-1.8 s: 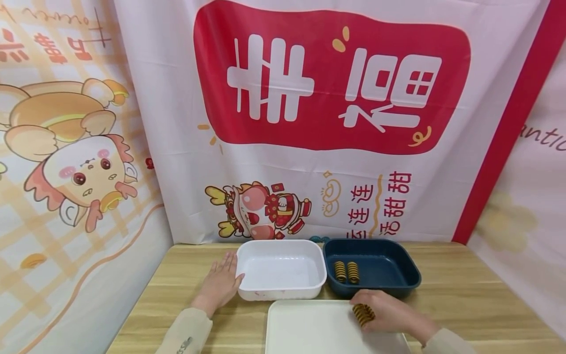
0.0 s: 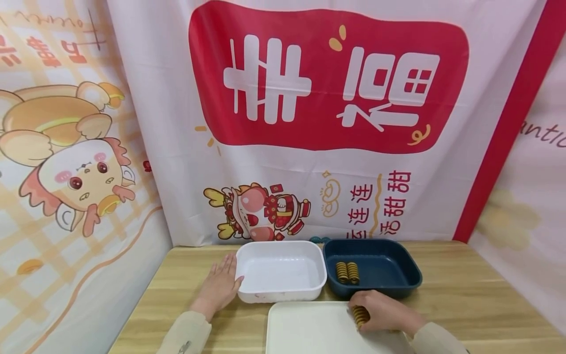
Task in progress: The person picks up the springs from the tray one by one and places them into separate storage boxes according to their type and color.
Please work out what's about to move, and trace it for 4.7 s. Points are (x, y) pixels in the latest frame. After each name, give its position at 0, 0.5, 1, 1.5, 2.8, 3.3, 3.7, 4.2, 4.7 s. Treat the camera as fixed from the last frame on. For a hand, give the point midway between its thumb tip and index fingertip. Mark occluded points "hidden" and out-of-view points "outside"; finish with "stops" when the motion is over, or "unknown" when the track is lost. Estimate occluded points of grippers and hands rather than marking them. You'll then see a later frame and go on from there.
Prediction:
yellow coil spring: (360, 316) (360, 316) (357, 315) (353, 319) (350, 309) (348, 304) (348, 295) (346, 287) (351, 272)
right hand: (348, 319) (347, 320) (345, 318) (342, 318) (341, 303) (339, 295) (339, 287) (338, 277) (344, 263)

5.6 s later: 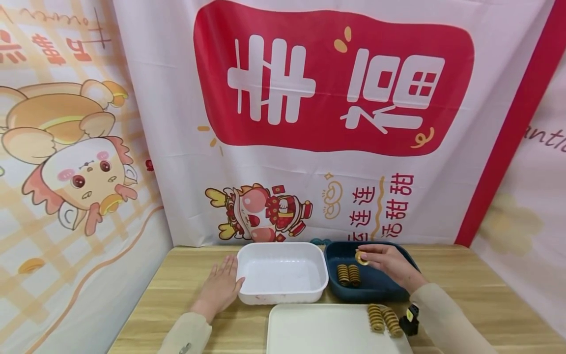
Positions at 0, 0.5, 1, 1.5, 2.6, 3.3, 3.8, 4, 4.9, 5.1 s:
yellow coil spring: (362, 258) (360, 263) (359, 268) (362, 273) (364, 275) stops
right hand: (356, 251) (350, 258) (348, 268) (352, 275) (354, 276) (355, 270) (352, 275) (352, 283) (364, 320) (367, 320)

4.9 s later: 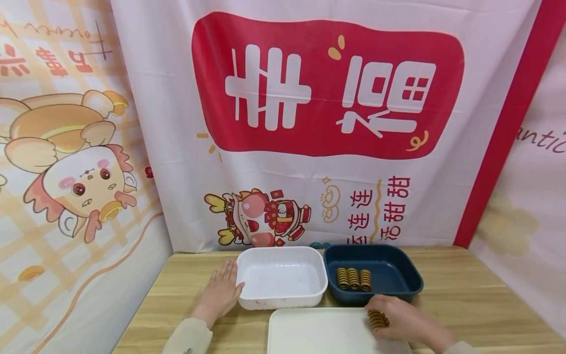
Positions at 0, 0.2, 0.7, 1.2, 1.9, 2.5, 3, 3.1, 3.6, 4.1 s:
yellow coil spring: (376, 320) (376, 321) (374, 320) (373, 322) (372, 321) (369, 321) (367, 314) (367, 312) (367, 300) (368, 286)
right hand: (363, 323) (367, 323) (366, 322) (365, 324) (364, 325) (360, 319) (361, 308) (361, 305) (361, 293) (362, 278)

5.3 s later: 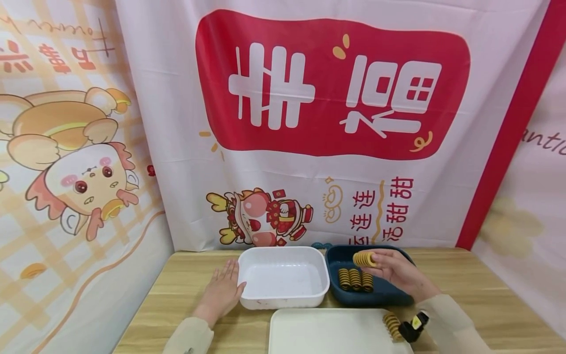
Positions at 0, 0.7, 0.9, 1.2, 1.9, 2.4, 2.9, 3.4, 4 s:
yellow coil spring: (365, 259) (373, 255) (376, 256) (379, 259) (378, 272) (375, 278) (371, 278) (372, 278) (378, 280)
right hand: (363, 254) (371, 250) (375, 251) (376, 254) (371, 269) (367, 277) (363, 280) (363, 279) (368, 274)

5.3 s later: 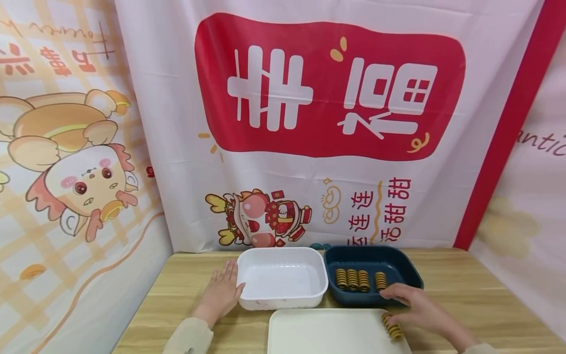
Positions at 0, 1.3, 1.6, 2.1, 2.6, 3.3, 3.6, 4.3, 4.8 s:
yellow coil spring: (392, 326) (391, 326) (391, 326) (391, 327) (391, 329) (391, 328) (389, 321) (388, 309) (389, 292)
right hand: (379, 307) (379, 324) (379, 325) (378, 328) (378, 333) (377, 330) (376, 321) (376, 302) (377, 281)

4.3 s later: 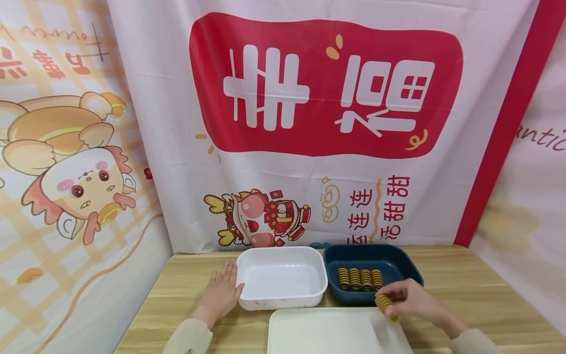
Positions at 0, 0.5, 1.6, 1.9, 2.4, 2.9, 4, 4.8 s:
yellow coil spring: (387, 308) (388, 291) (391, 262) (389, 272) (389, 275) (384, 279) (387, 282) (387, 282)
right hand: (376, 301) (376, 280) (383, 255) (380, 264) (377, 279) (373, 282) (390, 259) (388, 263)

